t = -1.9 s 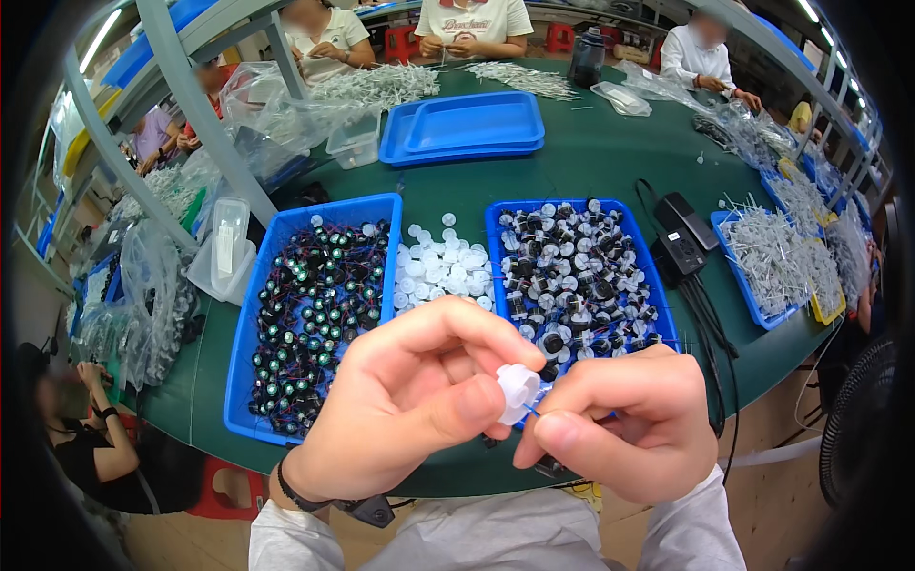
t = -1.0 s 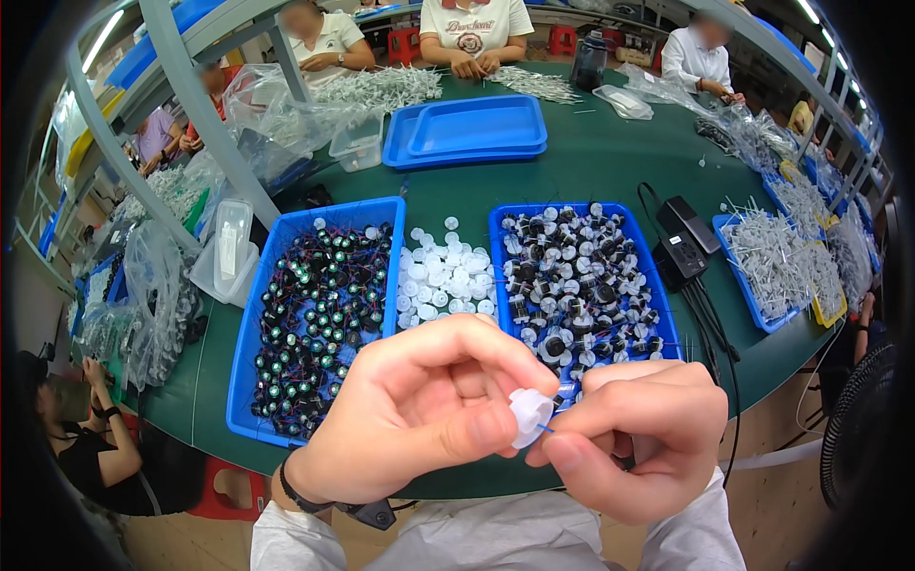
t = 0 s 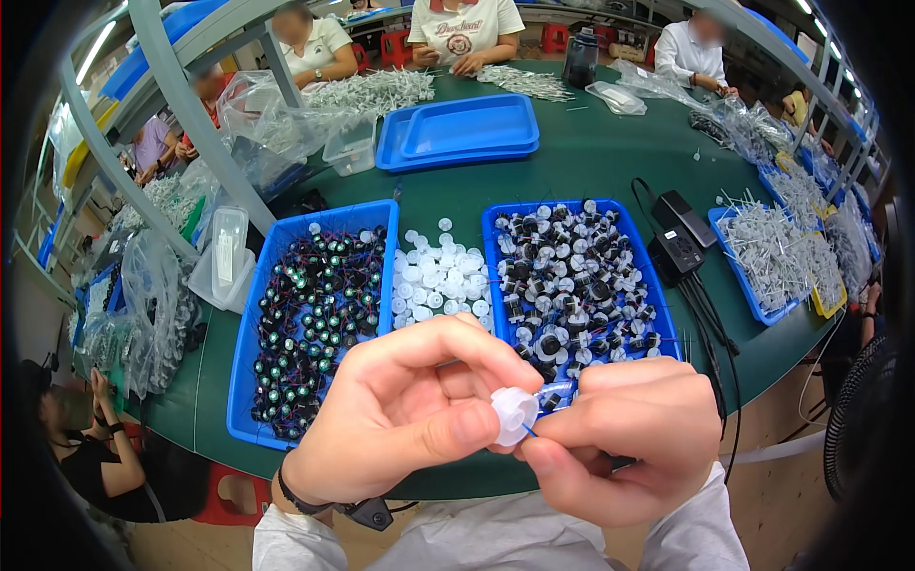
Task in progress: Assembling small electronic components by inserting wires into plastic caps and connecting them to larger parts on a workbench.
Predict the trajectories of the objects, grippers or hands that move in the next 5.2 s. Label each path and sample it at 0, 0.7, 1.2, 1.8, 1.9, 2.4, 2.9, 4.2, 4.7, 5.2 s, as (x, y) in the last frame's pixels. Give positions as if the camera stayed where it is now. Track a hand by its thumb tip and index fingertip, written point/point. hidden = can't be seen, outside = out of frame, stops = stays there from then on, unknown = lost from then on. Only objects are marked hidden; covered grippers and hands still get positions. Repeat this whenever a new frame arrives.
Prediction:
round black component with thin wires: (530, 430) (533, 437) (532, 442) (535, 428) (537, 430) (548, 432) (559, 435) hidden hidden hidden
left hand: (480, 428)/(522, 371) (491, 454)/(525, 384) (523, 450)/(521, 383) (504, 400)/(523, 380) (497, 403)/(528, 382) (488, 415)/(543, 381) (483, 426)/(533, 376) outside outside outside
right hand: (539, 444)/(537, 444) (546, 450)/(549, 456) (541, 458)/(544, 459) (547, 446)/(540, 447) (551, 442)/(543, 447) (567, 434)/(566, 423) (545, 444)/(557, 420) outside outside outside

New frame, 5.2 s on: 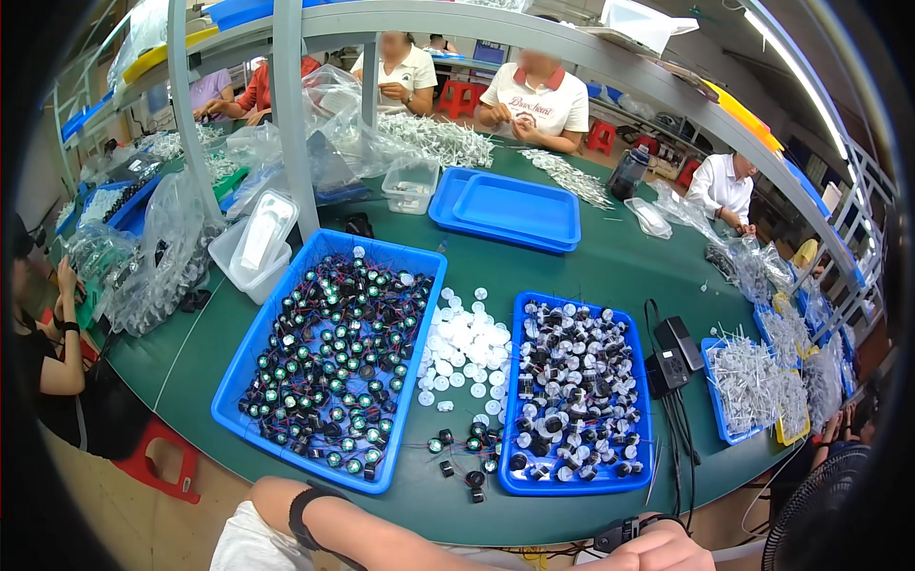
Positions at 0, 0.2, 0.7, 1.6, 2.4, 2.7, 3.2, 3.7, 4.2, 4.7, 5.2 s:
translucent white plastic cap: hidden hidden hidden (382, 403) (375, 369) (376, 369) (364, 375) (369, 375) (371, 374) (369, 371) (378, 369)
left hand: outside outside outside (380, 394)/(397, 391) (362, 365)/(388, 354) (360, 367)/(388, 354) (346, 368)/(381, 355) (356, 376)/(382, 359) (355, 381)/(383, 361) (354, 380)/(379, 358) (361, 377)/(389, 356)
right hand: outside outside outside (400, 418)/(403, 406) (387, 387)/(385, 374) (387, 386)/(380, 369) (379, 397)/(374, 374) (381, 400)/(376, 378) (382, 399)/(377, 376) (385, 398)/(378, 377) (387, 398)/(383, 388)

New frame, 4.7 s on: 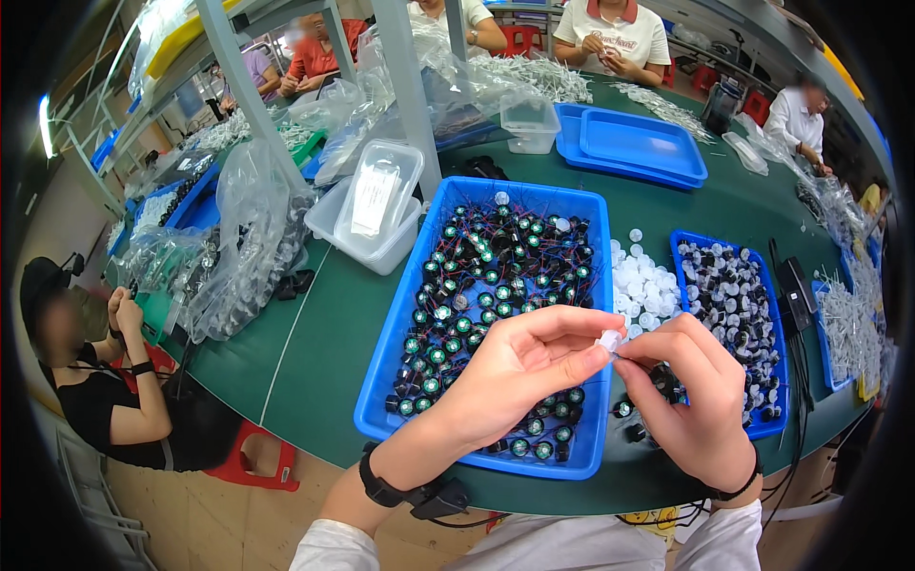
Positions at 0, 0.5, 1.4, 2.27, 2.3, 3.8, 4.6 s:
translucent white plastic cap: (610, 341) (618, 337) (606, 360) stops
right hand: (626, 370)/(636, 347) (629, 370)/(640, 360) (635, 383)/(642, 351) (629, 394)/(641, 355) (629, 394)/(641, 355) (635, 390)/(637, 367) (628, 389)/(634, 364)

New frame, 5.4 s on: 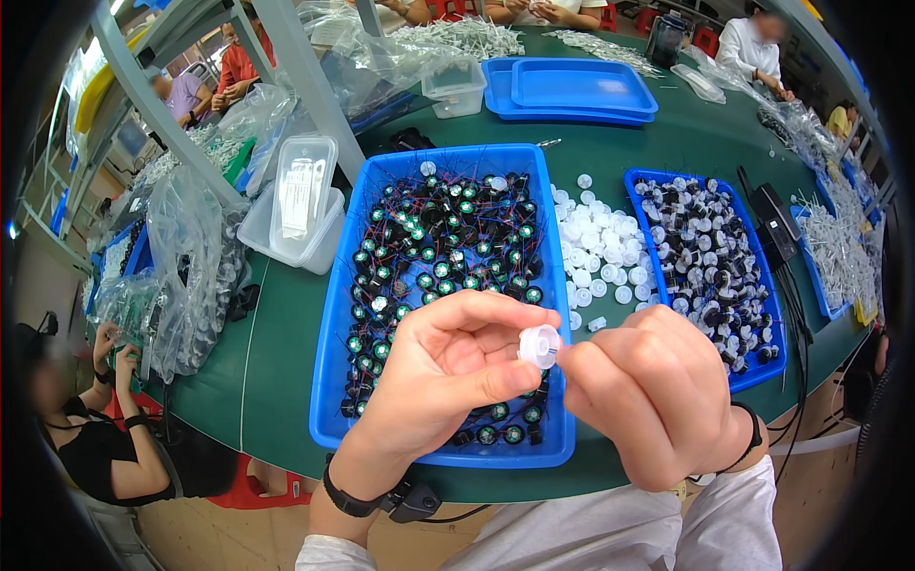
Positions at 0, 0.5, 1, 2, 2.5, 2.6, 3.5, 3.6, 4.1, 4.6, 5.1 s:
translucent white plastic cap: (539, 347) (544, 350) (539, 347) (546, 353) (549, 355) (549, 358) (523, 333) (523, 333) (532, 338) (538, 347) (535, 349)
round black component with thin wires: (555, 350) (556, 352) (554, 351) (562, 359) (583, 359) (588, 359) (626, 359) (622, 356) (567, 345) (627, 376) (646, 361)
left hand: (532, 383)/(530, 313) (535, 396)/(532, 320) (520, 381)/(533, 310) (530, 382)/(545, 318) (538, 388)/(546, 323) (537, 393)/(546, 327) (508, 372)/(514, 296) (509, 370)/(515, 294) (519, 374)/(524, 302) (522, 380)/(526, 315) (519, 360)/(526, 312)
right hand: (581, 370)/(580, 347) (581, 356)/(580, 343) (582, 365)/(581, 349) (578, 366)/(585, 347) (579, 369)/(584, 347) (579, 370)/(579, 348) (597, 372)/(595, 348) (598, 370)/(599, 346) (608, 350)/(607, 339) (595, 358)/(599, 347) (593, 380)/(578, 363)

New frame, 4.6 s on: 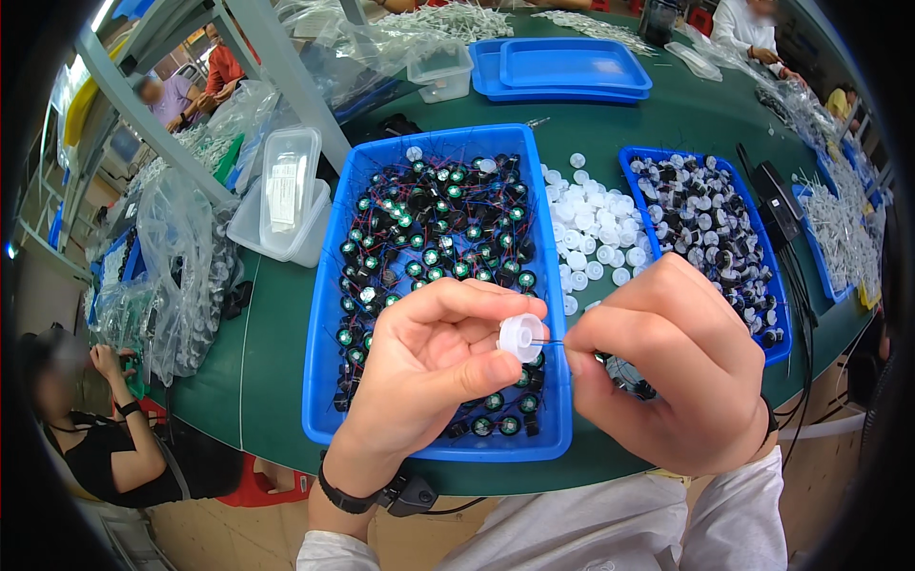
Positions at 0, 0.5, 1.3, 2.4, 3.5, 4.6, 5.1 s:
round black component with thin wires: (620, 368) (642, 352) hidden hidden (538, 342) (624, 345) (623, 350)
left hand: (506, 374)/(508, 303) (498, 354)/(510, 300) (511, 385)/(509, 314) (506, 386)/(509, 315) unknown
right hand: (586, 348)/(588, 338) (585, 372)/(566, 356) (570, 357)/(562, 336) (572, 355)/(562, 341) (590, 358)/(592, 348) (582, 383)/(582, 333) (588, 387)/(583, 339)

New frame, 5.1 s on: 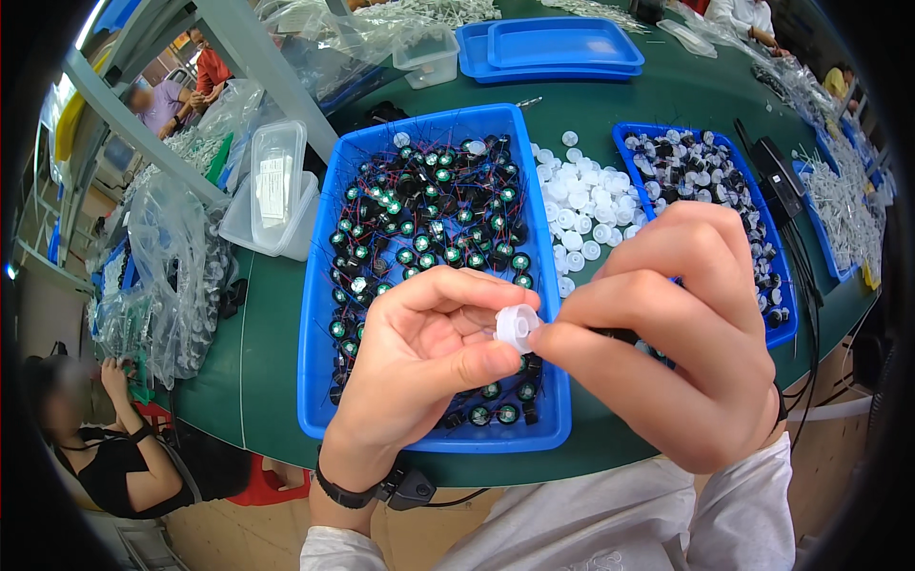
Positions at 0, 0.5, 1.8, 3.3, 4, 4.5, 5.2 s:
translucent white plastic cap: (518, 328) (517, 335) (522, 365) (531, 360) (516, 330) (524, 339) (512, 330)
round black component with thin wires: (618, 335) hidden (605, 341) (620, 366) (611, 338) (599, 335) (582, 330)
left hand: (504, 363)/(504, 297) (510, 374)/(505, 300) (520, 411)/(519, 331) (521, 408)/(519, 331) (507, 373)/(499, 297) (522, 384)/(514, 309) (511, 380)/(492, 305)
right hand: (580, 376)/(572, 324) (572, 368)/(563, 337) (557, 374)/(564, 341) (580, 367)/(585, 359) (581, 339)/(584, 342) (573, 346)/(589, 361) (594, 365)/(569, 299)

